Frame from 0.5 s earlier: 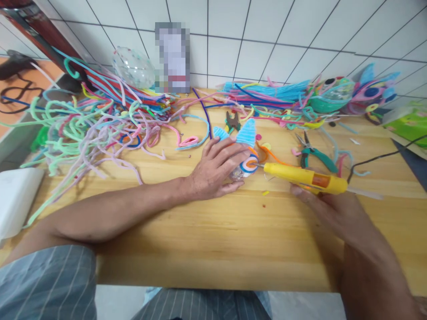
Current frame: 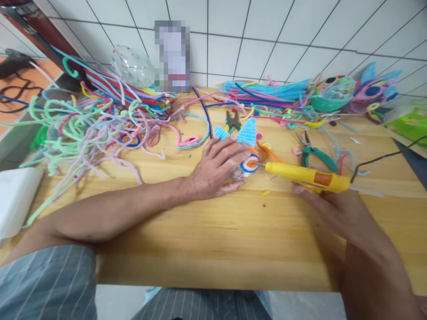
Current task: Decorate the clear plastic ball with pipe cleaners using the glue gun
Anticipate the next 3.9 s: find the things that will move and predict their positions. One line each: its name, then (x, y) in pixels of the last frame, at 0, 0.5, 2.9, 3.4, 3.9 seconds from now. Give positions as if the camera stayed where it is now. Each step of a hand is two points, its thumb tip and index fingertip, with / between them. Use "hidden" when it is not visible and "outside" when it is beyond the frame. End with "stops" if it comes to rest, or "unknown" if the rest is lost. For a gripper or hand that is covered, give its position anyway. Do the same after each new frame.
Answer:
yellow glue gun: (312, 179) (309, 179) hidden (415, 194) (415, 194)
small yellow pipe cleaner piece: (266, 192) (266, 192) (266, 192) (266, 192) (271, 182)

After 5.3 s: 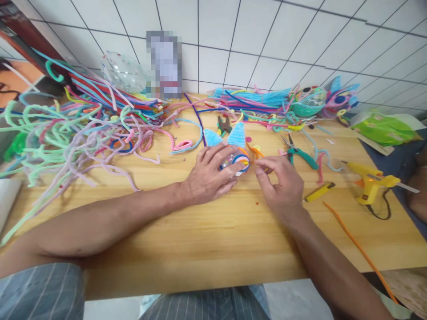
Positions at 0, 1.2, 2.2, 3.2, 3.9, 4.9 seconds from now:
small yellow pipe cleaner piece: (245, 164) (241, 162) (241, 160) (246, 148) (246, 166) (246, 172)
left hand: (233, 178)/(243, 165) (232, 179)/(242, 163) (236, 179)/(242, 156) (234, 170)/(216, 146) (237, 181)/(228, 147) (235, 183)/(233, 150)
right hand: (258, 168)/(252, 163) (247, 173)/(243, 163) (243, 175)/(242, 159) (236, 175)/(256, 148) (254, 167)/(256, 149) (245, 170)/(251, 152)

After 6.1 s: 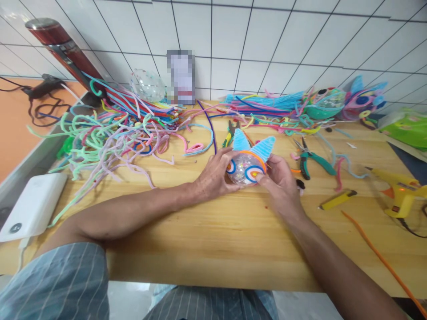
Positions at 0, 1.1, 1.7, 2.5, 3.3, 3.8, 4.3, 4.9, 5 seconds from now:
small yellow pipe cleaner piece: (254, 174) (247, 178) (245, 179) hidden hidden (257, 173) (271, 168) hidden hidden
left hand: (243, 187)/(240, 154) (243, 177)/(233, 156) (243, 178)/(233, 158) (245, 178)/(234, 158) (249, 178)/(233, 157) (239, 174)/(236, 156) (246, 183)/(240, 159) (245, 175)/(240, 157) (246, 175)/(241, 156)

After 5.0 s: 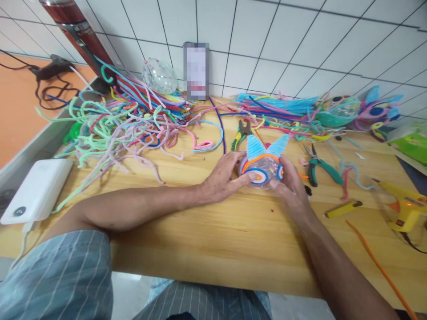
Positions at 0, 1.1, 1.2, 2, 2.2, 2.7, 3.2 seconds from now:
clear plastic ball with blue ears: (262, 168) (257, 168) (258, 170) (253, 167) (255, 164) (254, 156) (255, 147)
small yellow pipe cleaner piece: hidden hidden hidden hidden (267, 162) (264, 154) (264, 147)
left hand: (257, 177)/(252, 158) (258, 194)/(249, 162) (257, 196)/(249, 164) (259, 191)/(245, 160) unknown
right hand: (268, 178)/(270, 154) (257, 185)/(269, 156) (257, 186)/(269, 157) (255, 183)/(266, 154) (252, 180)/(266, 152) (253, 171)/(266, 148) (254, 161)/(265, 139)

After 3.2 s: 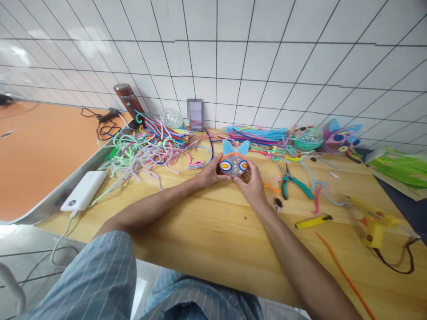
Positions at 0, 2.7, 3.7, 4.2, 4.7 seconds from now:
small black pipe cleaner disc: hidden (259, 184) (242, 193) (241, 198) (238, 199)
left hand: (233, 179)/(231, 157) (245, 208)/(248, 205) (239, 194)/(237, 197) (242, 202)/(235, 204) (239, 205)/(232, 205)
right hand: (234, 176)/(243, 159) (251, 189)/(256, 187) (244, 193)/(244, 188) (243, 197)/(240, 198) (241, 198)/(238, 199)

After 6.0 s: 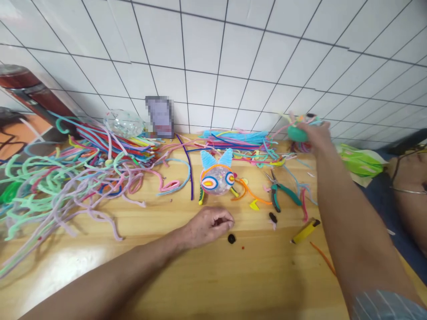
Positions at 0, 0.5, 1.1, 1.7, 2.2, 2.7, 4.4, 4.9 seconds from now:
green decorated ball: (302, 129) (279, 144) (285, 142) (285, 142) (285, 142) (285, 142) hidden hidden
bundle of mostly blue pipe cleaners: (236, 140) (236, 140) (235, 138) (241, 123) (235, 140) stops
left hand: (231, 225)/(229, 229) (232, 224)/(229, 228) (232, 225)/(233, 228) (233, 225)/(235, 228) (239, 226)/(238, 225) (132, 128)/(143, 127) (134, 153)/(145, 146) (129, 154)/(139, 148)
right hand: (293, 125)/(313, 122) (280, 139)/(300, 130) (238, 146)/(239, 136) (249, 122)/(250, 127) (242, 140)/(246, 129) (258, 198)/(251, 179) (231, 242)/(225, 234) unknown

